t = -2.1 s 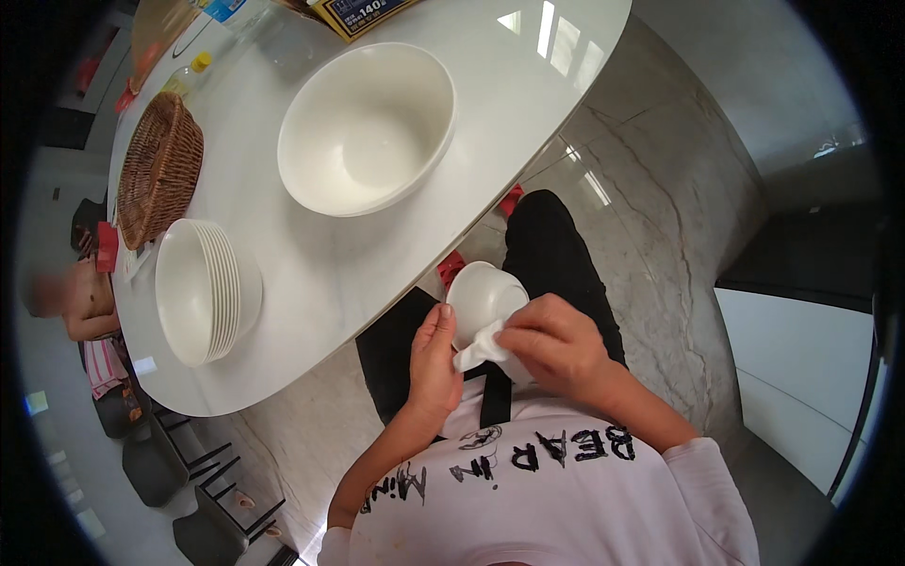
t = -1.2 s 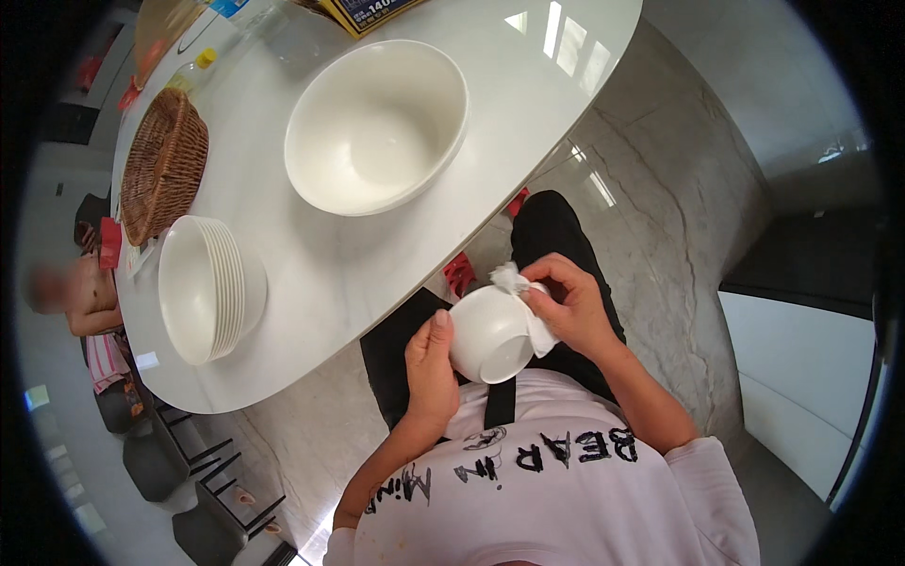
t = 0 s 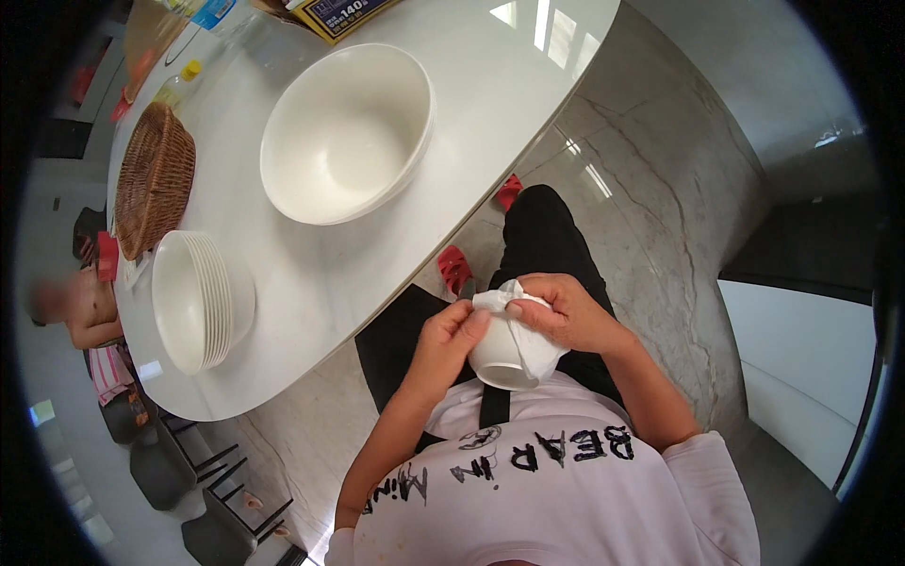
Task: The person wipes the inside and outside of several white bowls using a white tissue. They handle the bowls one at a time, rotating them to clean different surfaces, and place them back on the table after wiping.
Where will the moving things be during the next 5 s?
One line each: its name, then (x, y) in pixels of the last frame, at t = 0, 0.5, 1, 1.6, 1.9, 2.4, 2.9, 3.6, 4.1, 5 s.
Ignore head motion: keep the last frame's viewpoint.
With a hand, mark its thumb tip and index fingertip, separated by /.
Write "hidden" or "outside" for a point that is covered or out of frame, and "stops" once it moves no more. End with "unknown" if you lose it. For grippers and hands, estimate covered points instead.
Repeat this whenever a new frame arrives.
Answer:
white bowl: (509, 344) (477, 309) (480, 309) (480, 305) (488, 310) (484, 308) (496, 288) (491, 326) (495, 335) (501, 325)
crumpled white tissue: (516, 311) (532, 261) (471, 318) (509, 281) (467, 304) (547, 330) (507, 306) (477, 316) (474, 313) (474, 325)
left hand: (477, 311)/(489, 306) (432, 300)/(452, 290) (431, 304)/(448, 301) (437, 307)/(454, 309) (462, 314)/(473, 309) (430, 305)/(448, 311) (428, 302)/(475, 288) (431, 305)/(482, 298) (443, 308)/(490, 301) (440, 308)/(485, 303)
right hand: (511, 305)/(510, 311) (538, 285)/(542, 247) (509, 331)/(495, 316) (532, 302)/(530, 284) (499, 322)/(492, 309) (542, 305)/(536, 296) (508, 324)/(514, 316) (514, 347)/(494, 323) (497, 347)/(484, 327) (493, 365)/(480, 354)

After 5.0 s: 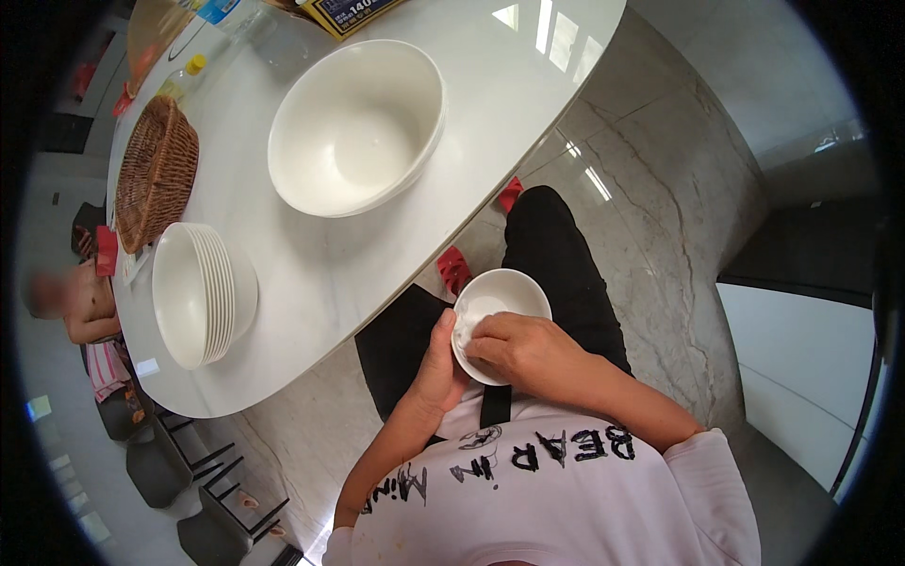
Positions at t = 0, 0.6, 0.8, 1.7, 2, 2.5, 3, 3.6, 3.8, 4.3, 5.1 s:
white bowl: (501, 323) (500, 324) (508, 346) (484, 332) (496, 352) (471, 317) (481, 330) (479, 322) (493, 348) (499, 349) (481, 330)
crumpled white tissue: (474, 323) (496, 336) (487, 299) (511, 310) (516, 313) (514, 343) (466, 369) (488, 373) (471, 303) (498, 295) (502, 337)
left hand: (440, 306)/(485, 301) (447, 306)/(485, 297) (465, 310)/(497, 300) (457, 352)/(464, 277) (447, 337)/(488, 287) (405, 318)/(449, 275) (416, 308)/(477, 293) (421, 296)/(485, 293) (433, 299)/(484, 290) (449, 322)/(484, 297) (450, 358)/(454, 279)
right hand: (493, 363)/(480, 351) (500, 342)/(491, 328) (508, 305)/(499, 286) (510, 316)/(521, 305) (533, 311)/(537, 294) (513, 346)/(516, 325) (487, 365)/(475, 354) (518, 346)/(501, 329) (504, 324)/(486, 297) (510, 307)/(513, 285) (502, 338)/(503, 342)

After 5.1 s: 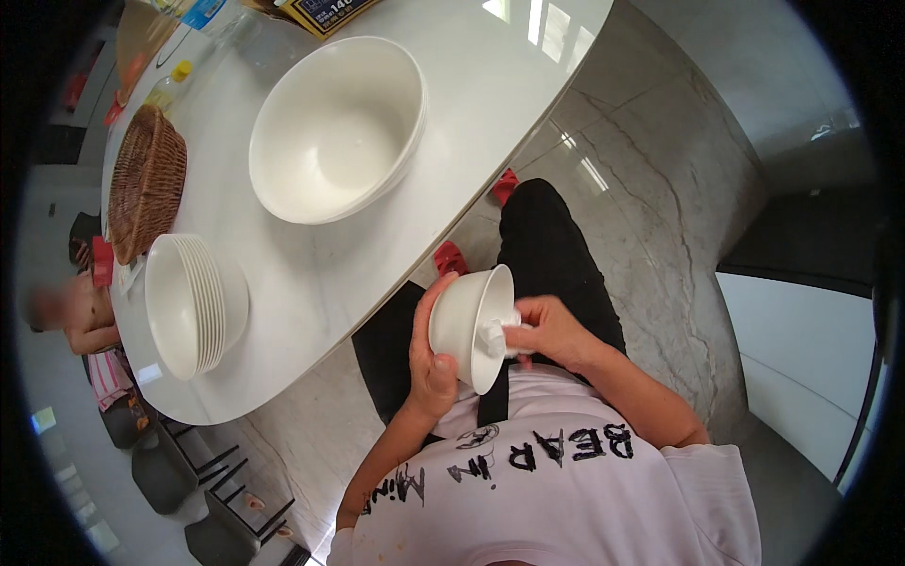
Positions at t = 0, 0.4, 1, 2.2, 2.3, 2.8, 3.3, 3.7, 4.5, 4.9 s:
white bowl: (474, 328) (477, 321) (479, 327) (493, 313) (488, 309) (480, 312) (473, 308) (486, 313) (517, 347) (504, 299)
crumpled white tissue: (498, 334) (511, 310) hidden (568, 266) (550, 290) (512, 323) (518, 317) (518, 308) (529, 300) (576, 276)
left hand: (442, 360)/(446, 276) (415, 321)/(459, 286) (445, 330)/(467, 283) (438, 305)/(468, 298) (439, 300)/(467, 292) (429, 303)/(456, 291) (422, 301)/(450, 291) (452, 312)/(473, 328) (467, 315)/(492, 322) (439, 308)/(467, 290)
right hand: (498, 335)/(499, 339) (522, 323)/(521, 293) (492, 336)/(481, 316) (567, 269)/(564, 259) (552, 294)/(551, 273) (507, 334)/(504, 272) (514, 320)/(511, 270) (521, 313)/(513, 275) (525, 296)/(507, 303) (565, 266)/(528, 255)

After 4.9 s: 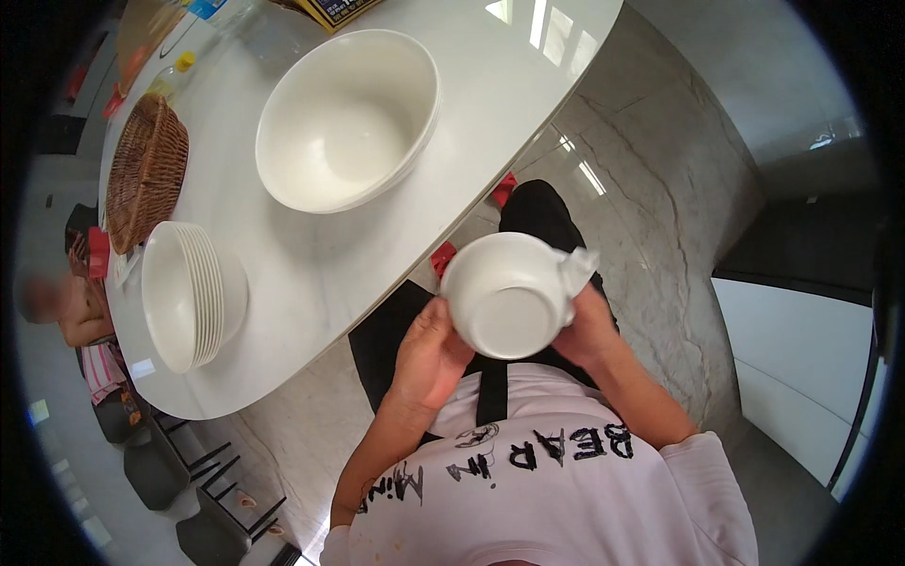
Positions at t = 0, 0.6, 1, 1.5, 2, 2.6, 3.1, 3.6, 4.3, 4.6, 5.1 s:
white bowl: (505, 294) (507, 296) (495, 292) (482, 287) (524, 285) (263, 336) (227, 243) stops
white bowl: (346, 120) (346, 120) (346, 120) (346, 120) (346, 120) (346, 120) (346, 120) (346, 120) (500, 281) (526, 303) (504, 273)
crumpled white tissue: (577, 273) (576, 250) (481, 334) (546, 272) (553, 250) (521, 275) (515, 284) (512, 280) (551, 227) (566, 206) (496, 222)
left hand: (440, 303)/(468, 286) (450, 312)/(473, 290) (474, 317)/(481, 291) (436, 304)/(456, 281) (507, 301)/(519, 288) (283, 459)/(284, 434) (274, 289)/(247, 260) (436, 164)/(440, 125) (498, 372)/(516, 379) (505, 339)/(501, 329) (484, 298)/(488, 286)
right hand: (567, 263)/(529, 252) (569, 254)/(559, 253) (497, 325)/(487, 280) (538, 276)/(520, 249) (555, 258)/(542, 222) (535, 274)/(523, 263) (532, 283)/(520, 272) (523, 282)/(515, 271) (520, 282)/(508, 270) (562, 220)/(560, 202) (515, 261)/(500, 223)

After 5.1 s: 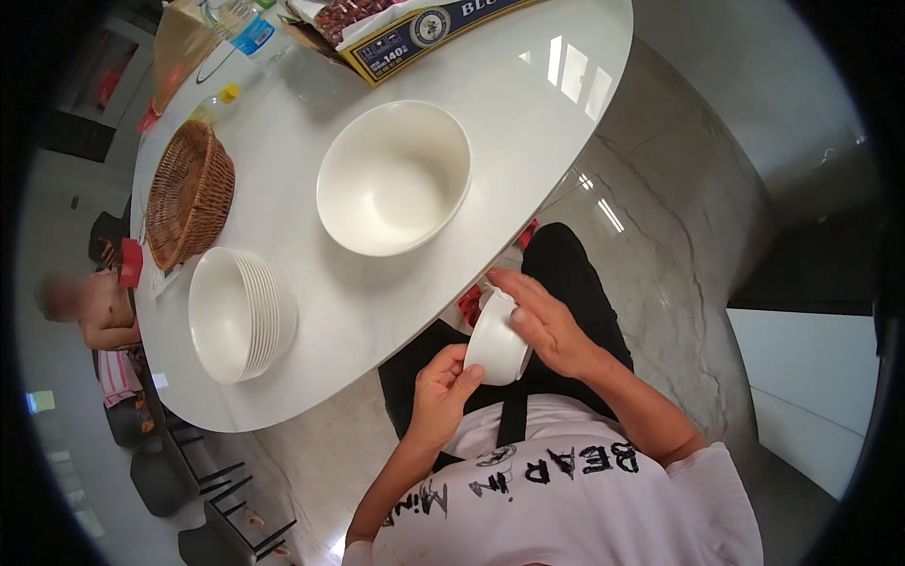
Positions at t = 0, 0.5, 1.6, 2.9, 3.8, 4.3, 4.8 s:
white bowl: (498, 340) (506, 358) (517, 354) (503, 346) (514, 344) (510, 342) (530, 369)
crumpled white tissue: (489, 290) (496, 322) (509, 306) (519, 330) (512, 345) (563, 315) (560, 317)
left hand: (478, 363)/(484, 350) (481, 373)/(485, 360) (493, 383)/(498, 373) (471, 354)/(485, 332) (503, 375)/(509, 361) (487, 367)/(497, 355) (489, 378)/(500, 362)
right hand: (507, 330)/(494, 290) (513, 335)/(499, 317) (526, 300)/(500, 289) (533, 339)/(531, 329) (529, 352)/(529, 342) (561, 315)/(559, 311) (558, 319)/(552, 334)

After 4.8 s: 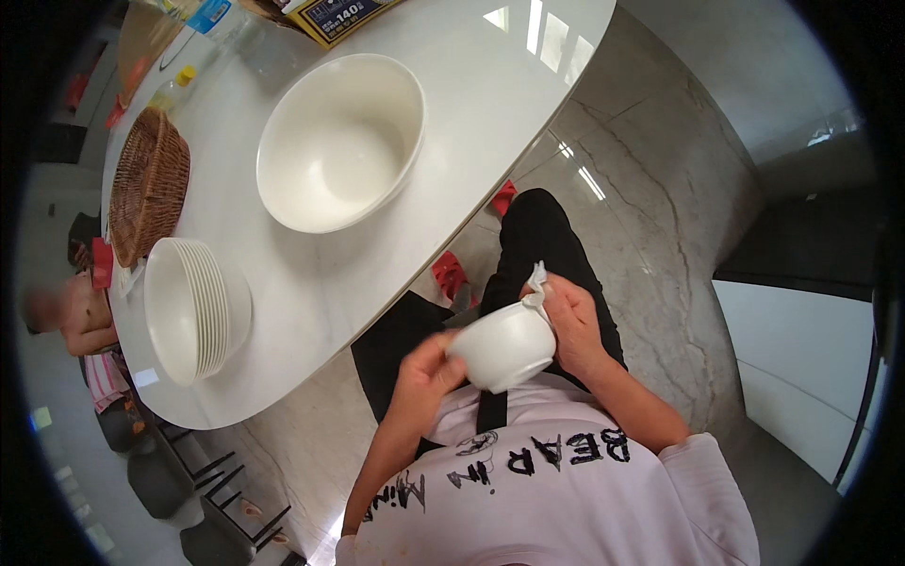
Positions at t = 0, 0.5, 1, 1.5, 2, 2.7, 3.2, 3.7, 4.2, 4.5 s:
white bowl: (503, 347) (480, 336) (480, 337) (489, 333) (490, 333) (501, 356) (483, 326) (478, 345) stops
crumpled white tissue: (536, 287) (520, 322) (466, 344) (481, 315) (497, 336) (508, 294) (535, 305) (513, 295) (511, 331) (465, 337)
left hand: (458, 358)/(472, 339) (441, 349)/(449, 308) (462, 374)/(445, 299) (478, 367)/(449, 296) (481, 365)/(451, 297) (502, 398)/(473, 303) (486, 389)/(449, 291) (481, 377)/(460, 291) (430, 325)/(453, 297) (424, 327)/(456, 302)
right hand: (533, 289)/(527, 307) (521, 322)/(520, 322) (501, 355)/(491, 341) (490, 349)/(486, 334) (502, 330)/(498, 315) (519, 324)/(524, 310) (512, 315)/(522, 316) (500, 318)/(516, 317) (506, 355)/(528, 327) (500, 367)/(487, 337)

